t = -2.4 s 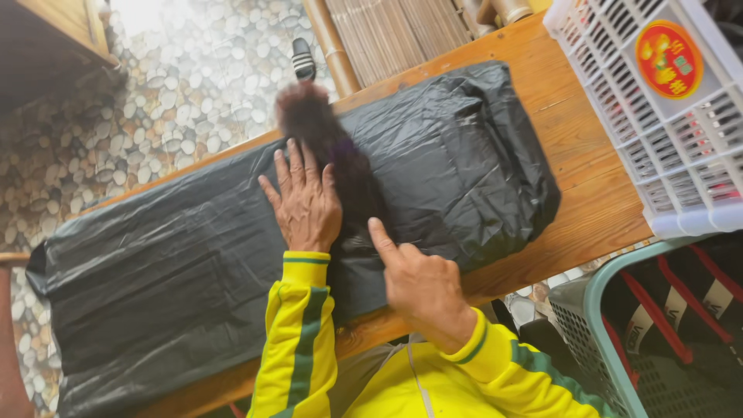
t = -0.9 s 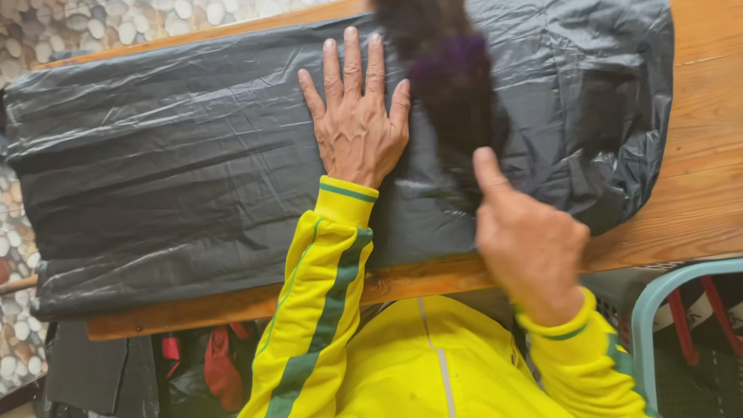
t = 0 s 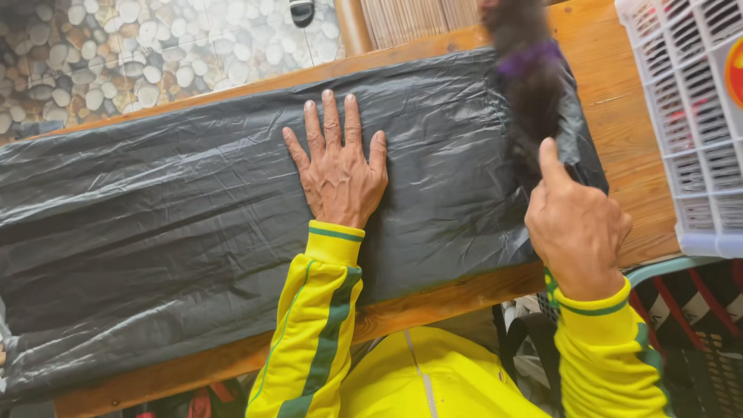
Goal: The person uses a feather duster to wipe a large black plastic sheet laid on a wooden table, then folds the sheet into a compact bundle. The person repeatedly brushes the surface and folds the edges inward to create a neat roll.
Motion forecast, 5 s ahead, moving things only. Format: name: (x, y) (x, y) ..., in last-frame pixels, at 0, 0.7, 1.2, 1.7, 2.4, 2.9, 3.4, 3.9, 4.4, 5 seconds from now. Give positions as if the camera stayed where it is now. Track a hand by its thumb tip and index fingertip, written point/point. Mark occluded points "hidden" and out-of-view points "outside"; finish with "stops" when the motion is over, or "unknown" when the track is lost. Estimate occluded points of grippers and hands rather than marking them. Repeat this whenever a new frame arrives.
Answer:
feather duster with green handle: (536, 110) (600, 109) (473, 126) (490, 138) (321, 173) (313, 169) (295, 175) (171, 212) (183, 236) (184, 244)
large black plastic sheet: (290, 221) (271, 220) (319, 202) (320, 199) (298, 209) (320, 192) (322, 197) (327, 191) (277, 218) (261, 222)
left hand: (381, 134)/(348, 95) (386, 134)/(353, 95) (427, 118)/(395, 82) (317, 123)/(296, 83) (319, 125)/(265, 96) (304, 156)/(262, 107) (363, 242)/(296, 183) (207, 266)/(179, 236) (268, 337)/(164, 306) (212, 348)/(228, 320)
right hand: (548, 188)/(547, 141) (591, 181)/(595, 139) (494, 198)/(491, 156) (495, 200)/(498, 161) (344, 212)/(332, 191) (326, 103)/(322, 76) (321, 104)/(320, 74) (320, 106)/(325, 74) (200, 120)/(232, 84) (193, 124)/(221, 89)

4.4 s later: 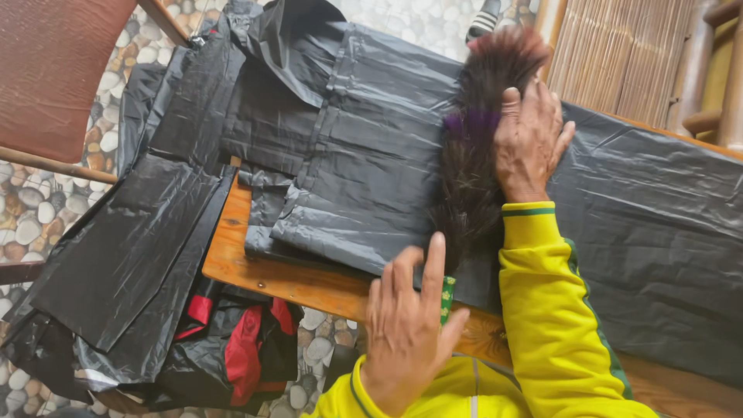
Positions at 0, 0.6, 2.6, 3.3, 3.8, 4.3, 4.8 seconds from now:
feather duster with green handle: (468, 186) (434, 188) (503, 198) (483, 186) (392, 141) (580, 190) (717, 232)
large black plastic sheet: (488, 209) (481, 206) (509, 216) (505, 217) (529, 208) (614, 233) (609, 241)
left hand: (465, 313)/(436, 237) (414, 293)/(427, 275) (435, 329)/(447, 306) (396, 329)/(394, 295) (379, 318)/(369, 285) (582, 283)/(564, 280) (569, 233)/(566, 185)
right hand: (511, 94)/(533, 78) (522, 97)/(529, 77) (601, 103)/(577, 58) (501, 118)/(528, 86) (518, 107)/(543, 77) (572, 227)/(604, 176) (687, 258)/(721, 224)

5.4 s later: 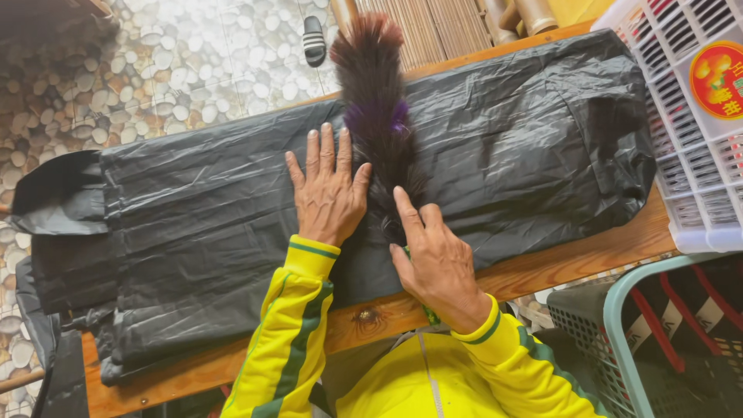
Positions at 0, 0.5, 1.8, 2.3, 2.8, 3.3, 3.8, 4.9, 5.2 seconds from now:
feather duster with green handle: (388, 157) (399, 172) (689, 117) (532, 50) stops
large black plastic sheet: (354, 203) (310, 228) (389, 192) (319, 215) (291, 234) (341, 238) (322, 226) (257, 300) (309, 271)
left hand: (369, 167)/(345, 132) (289, 209)/(266, 172) (462, 313)/(494, 232) (303, 314)/(321, 287) (293, 321)/(297, 289) (320, 343)/(315, 313) (298, 342)/(298, 349) outside/(17, 389) (88, 182)/(53, 200)
right hand: (393, 250)/(396, 188) (418, 252)/(405, 200) (650, 188)/(685, 165) (385, 287)/(358, 278) (371, 275)/(355, 268) (489, 283)/(444, 265) (455, 268)/(407, 246) (511, 195)/(479, 173) (479, 102)/(448, 59)

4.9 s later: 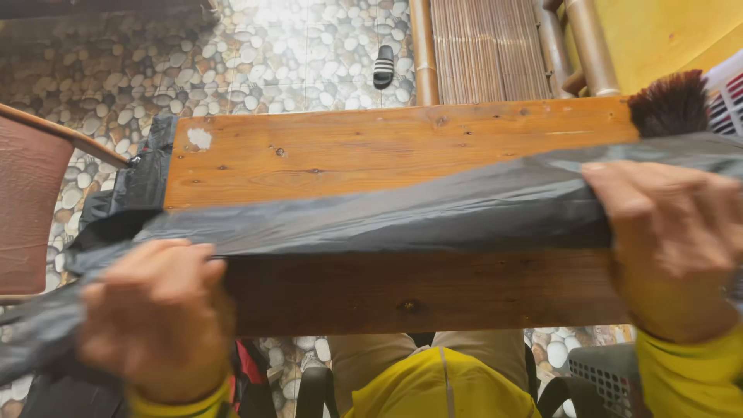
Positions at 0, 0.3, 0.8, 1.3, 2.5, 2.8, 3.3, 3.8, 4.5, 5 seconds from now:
large black plastic sheet: (406, 215) (411, 226) (411, 206) (414, 204) (418, 211) (424, 216) (418, 215) (395, 207) (355, 208) (355, 210)
left hand: (214, 267)/(196, 243) (256, 113)/(227, 120) (321, 121)/(300, 123) (365, 107)/(349, 115) (386, 126)/(362, 112) (382, 124)/(359, 123) (384, 132)/(364, 112) (257, 217)/(227, 188) (264, 234)/(217, 214) (223, 260)/(161, 278)
right hand: (613, 191)/(590, 168) (584, 123)/(567, 82) (498, 157)/(520, 110) (536, 126)/(552, 127) (514, 138)/(536, 136) (526, 147)/(554, 156) (543, 146)/(575, 153) (438, 150)/(438, 108) (388, 166)/(368, 159) (387, 132)/(374, 94)

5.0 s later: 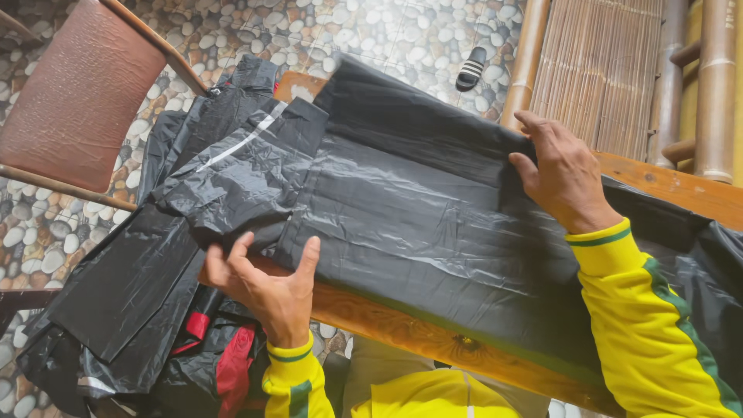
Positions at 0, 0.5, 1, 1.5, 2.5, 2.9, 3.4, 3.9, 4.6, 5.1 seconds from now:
large black plastic sheet: (464, 232) (470, 231) (512, 252) (541, 249) (594, 266) (600, 264) (585, 275) stops
left hand: (313, 239)/(250, 239) (226, 202)/(184, 219) (391, 295)/(376, 245) (329, 200)/(255, 137) (340, 261)/(377, 238) (336, 252)/(342, 255) (344, 281)/(370, 249) (343, 282)/(368, 249) (382, 322)/(413, 241) (394, 323)/(420, 254)
right hand: (516, 156)/(522, 113) (504, 167)/(508, 131) (502, 166)/(514, 126) (403, 310)/(392, 249) (503, 347)/(475, 286) (572, 375)/(567, 314) (485, 257)/(494, 244) (506, 214)/(514, 221) (559, 204)/(574, 163) (524, 185)/(538, 171)

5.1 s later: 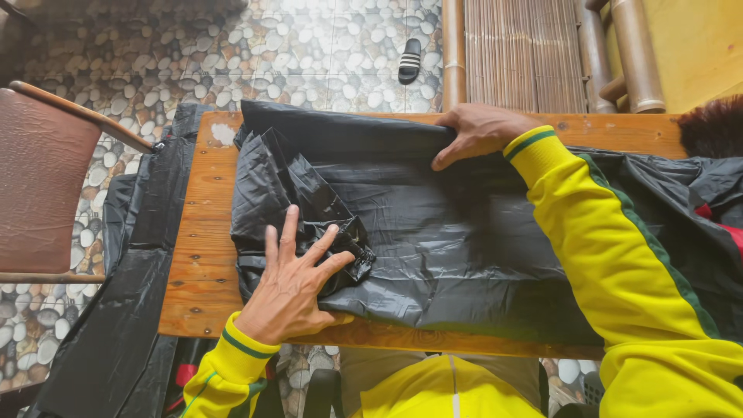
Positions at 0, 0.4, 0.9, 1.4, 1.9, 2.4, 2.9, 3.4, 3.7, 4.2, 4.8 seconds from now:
large black plastic sheet: (499, 232) (493, 232) (486, 248) (478, 244) (480, 213) (450, 210) (468, 211) (462, 227) (463, 208) (459, 218) (453, 212)
left hand: (346, 327)/(351, 256) (341, 316)/(351, 261) (339, 315)/(350, 265) (323, 274)/(323, 256) (317, 228)/(330, 184) (263, 185)/(280, 184) (257, 201)/(273, 187) (278, 207)/(291, 194) (319, 232)/(318, 189) (312, 233)/(310, 224) (391, 265)/(374, 211)
right hand: (431, 167)/(445, 150) (427, 162)/(404, 147) (399, 256)/(403, 261) (381, 254)/(385, 257) (364, 214)/(361, 213) (582, 189)/(549, 125) (651, 223)/(644, 218) (584, 269)/(607, 235) (587, 231)/(593, 201) (622, 244)/(623, 238) (502, 288)/(542, 215)

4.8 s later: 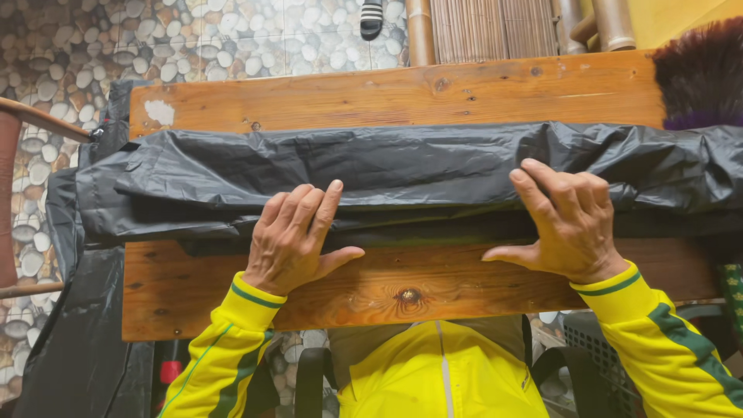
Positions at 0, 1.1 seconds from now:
left hand: (362, 244)/(336, 187) (425, 230)/(424, 225)
right hand: (481, 255)/(517, 174) (453, 190)/(446, 180)

